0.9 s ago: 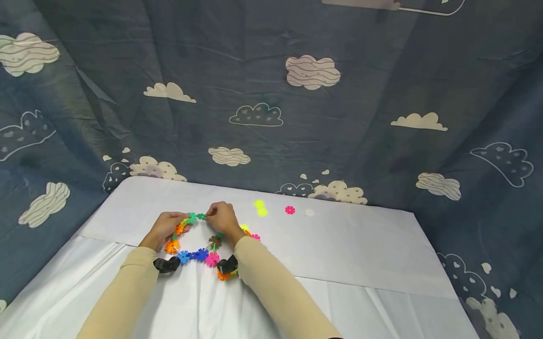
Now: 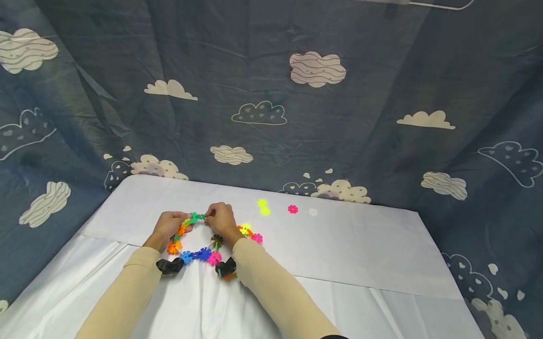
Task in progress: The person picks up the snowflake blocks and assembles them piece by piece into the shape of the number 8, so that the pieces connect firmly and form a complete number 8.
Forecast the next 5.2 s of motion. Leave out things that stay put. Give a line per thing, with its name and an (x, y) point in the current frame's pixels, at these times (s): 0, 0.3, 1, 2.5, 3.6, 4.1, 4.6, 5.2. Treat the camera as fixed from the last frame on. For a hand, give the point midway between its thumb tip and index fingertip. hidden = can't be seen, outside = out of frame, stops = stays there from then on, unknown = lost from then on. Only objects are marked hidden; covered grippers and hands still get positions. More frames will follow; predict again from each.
neon yellow snowflake block: (265, 211) (265, 211) (265, 211) (266, 207) (228, 211) (216, 217) (210, 219) (209, 220)
right hand: (214, 217) (214, 218) (214, 219) (273, 207) (236, 211) (225, 215) (220, 215) (219, 217)

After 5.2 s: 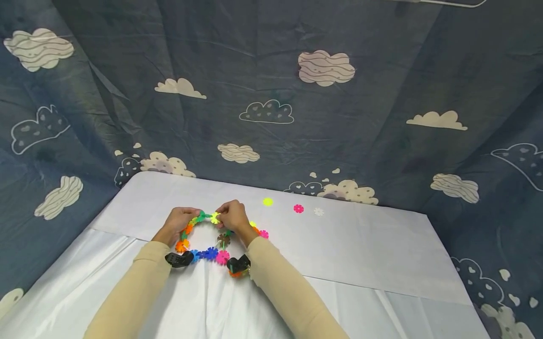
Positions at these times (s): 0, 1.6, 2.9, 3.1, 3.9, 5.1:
green snowflake block: (208, 216) (194, 220) stops
neon yellow snowflake block: (216, 218) (203, 218) (201, 219) (201, 219) (202, 218) (204, 222)
neon yellow snowflake block: (268, 202) (268, 202) (212, 223) (211, 222) (209, 221) (211, 226)

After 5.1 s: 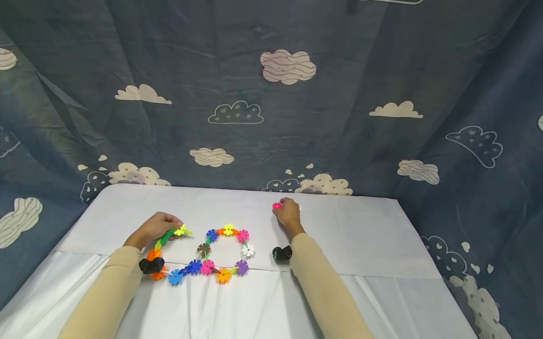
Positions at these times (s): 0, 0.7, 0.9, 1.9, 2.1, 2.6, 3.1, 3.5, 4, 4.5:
pink snowflake block: (277, 206) (242, 215) (217, 222) (194, 229) (194, 229) (193, 230) (193, 231) (194, 234) (192, 231) (195, 236)
white snowflake block: (297, 207) (297, 207) (297, 207) (297, 207) (297, 207) (297, 207) (297, 207) (298, 207) (299, 207) (288, 213)
right hand: (284, 204) (250, 214) (228, 220) (205, 225) (203, 226) (203, 229) (219, 217) (287, 203) (307, 207) (299, 210)

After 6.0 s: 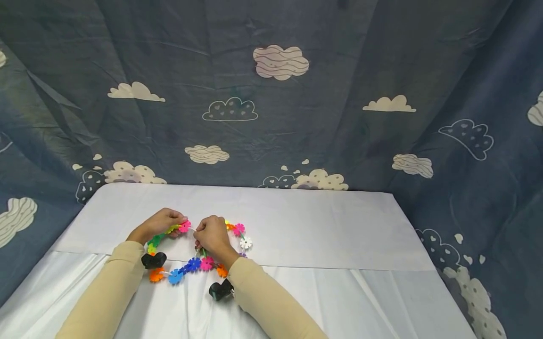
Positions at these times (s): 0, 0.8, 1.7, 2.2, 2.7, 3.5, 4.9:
multicolored snowflake block assembly: (194, 264) (197, 263) (197, 264) (197, 264) (198, 258) (218, 248) (224, 249)
neon yellow snowflake block: (172, 229) (173, 229) (171, 230) (174, 231) (172, 232) (179, 241) (184, 245)
neon yellow snowflake block: (177, 227) (178, 226) (176, 227) (179, 228) (177, 229) (185, 235) (189, 239)
pink snowflake block: (185, 226) (186, 224) (184, 225) (188, 226) (186, 227) (193, 231) (198, 234)
white snowflake block: (193, 230) (192, 228) (192, 230) (194, 231) (193, 230) (201, 233) (205, 233)
left hand: (198, 221) (197, 220) (196, 220) (198, 222) (196, 222) (201, 226) (207, 229)
right hand: (204, 233) (202, 231) (217, 238) (210, 247) (209, 241) (216, 233) (219, 234)

